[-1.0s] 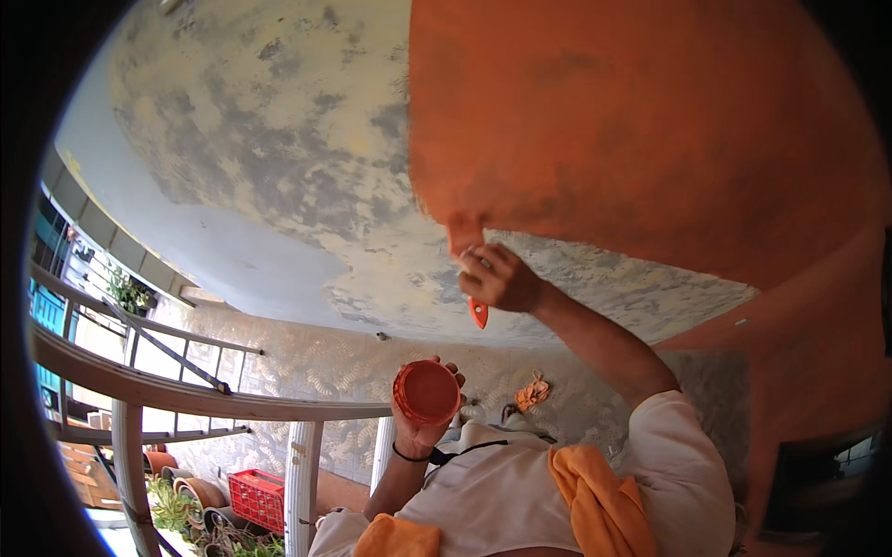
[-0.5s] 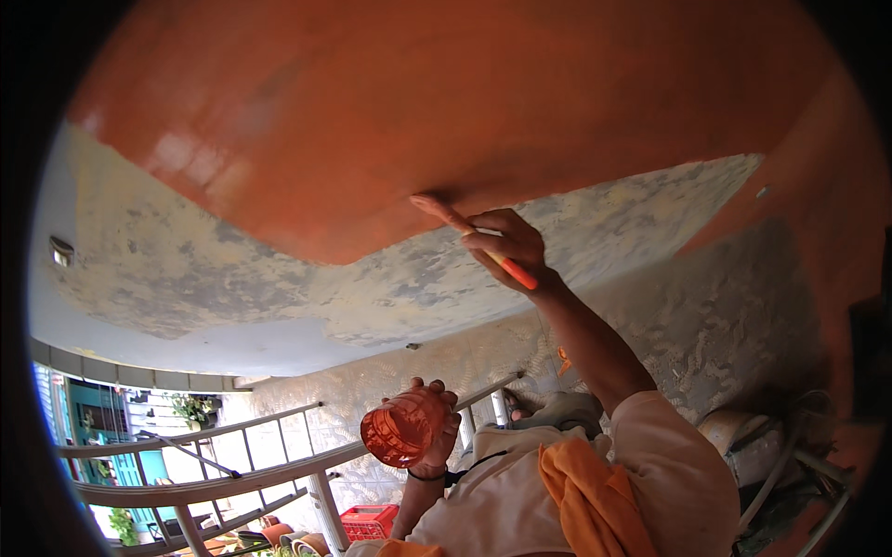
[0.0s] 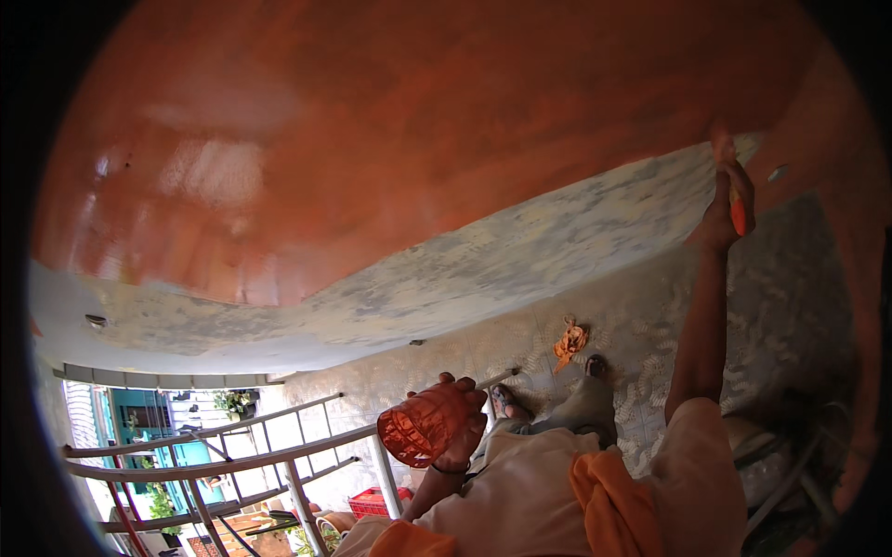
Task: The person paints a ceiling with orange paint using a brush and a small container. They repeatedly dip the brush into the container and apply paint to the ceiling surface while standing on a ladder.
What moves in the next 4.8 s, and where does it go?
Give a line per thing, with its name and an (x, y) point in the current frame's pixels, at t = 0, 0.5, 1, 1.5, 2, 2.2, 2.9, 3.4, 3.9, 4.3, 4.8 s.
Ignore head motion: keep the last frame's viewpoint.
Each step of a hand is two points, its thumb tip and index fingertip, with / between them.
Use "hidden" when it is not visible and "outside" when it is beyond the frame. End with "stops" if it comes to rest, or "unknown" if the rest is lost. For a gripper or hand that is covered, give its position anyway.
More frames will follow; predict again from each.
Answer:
paintbrush with orange handle: (730, 178) (544, 241) (756, 131) (702, 9) (459, 223) (452, 29) (548, 318) (553, 340) (509, 333) (435, 347) (445, 353)
small plastic container of orange paint: (422, 426) (456, 424) (485, 404) (476, 410) (479, 397) (467, 415) (424, 467) (401, 464) (405, 472) (404, 452) (424, 441)
left hand: (410, 393)/(439, 375) (459, 387)/(474, 365) (467, 370)/(507, 346) (451, 381)/(487, 356) (456, 372)/(488, 352) (441, 392)/(468, 371) (397, 447)/(407, 426) (379, 448)/(385, 430) (381, 463)/(386, 444) (386, 457)/(390, 436) (404, 451)/(408, 429)
right hand: (721, 170)/(726, 162) (541, 254)/(543, 244) (740, 120)/(747, 113) (690, 10)/outside (470, 235)/(465, 238) (432, 43)/(441, 42) (544, 318)/(547, 309) (573, 318)/(565, 326) (531, 314)/(524, 324) (459, 324)/(442, 342) (467, 331)/(458, 342)

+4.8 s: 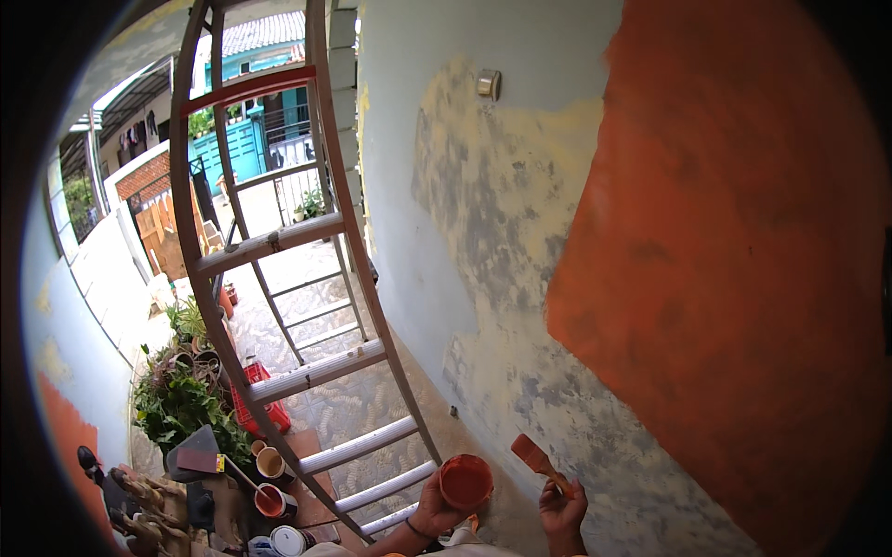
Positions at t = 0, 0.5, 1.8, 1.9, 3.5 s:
paintbrush with orange handle: (545, 468) (539, 475) (354, 499) (353, 500) (277, 514)
small plastic container of orange paint: (466, 482) (462, 519) (353, 488) (350, 489) (266, 506)
left hand: (444, 466)/(471, 465) (436, 506)/(465, 501) (312, 487)/(340, 478) (310, 489)/(339, 479) (245, 515)/(261, 489)
right hand: (573, 477)/(560, 474) (556, 498)/(550, 492) (390, 473)/(384, 479) (397, 463)/(389, 470) (342, 391)/(332, 372)

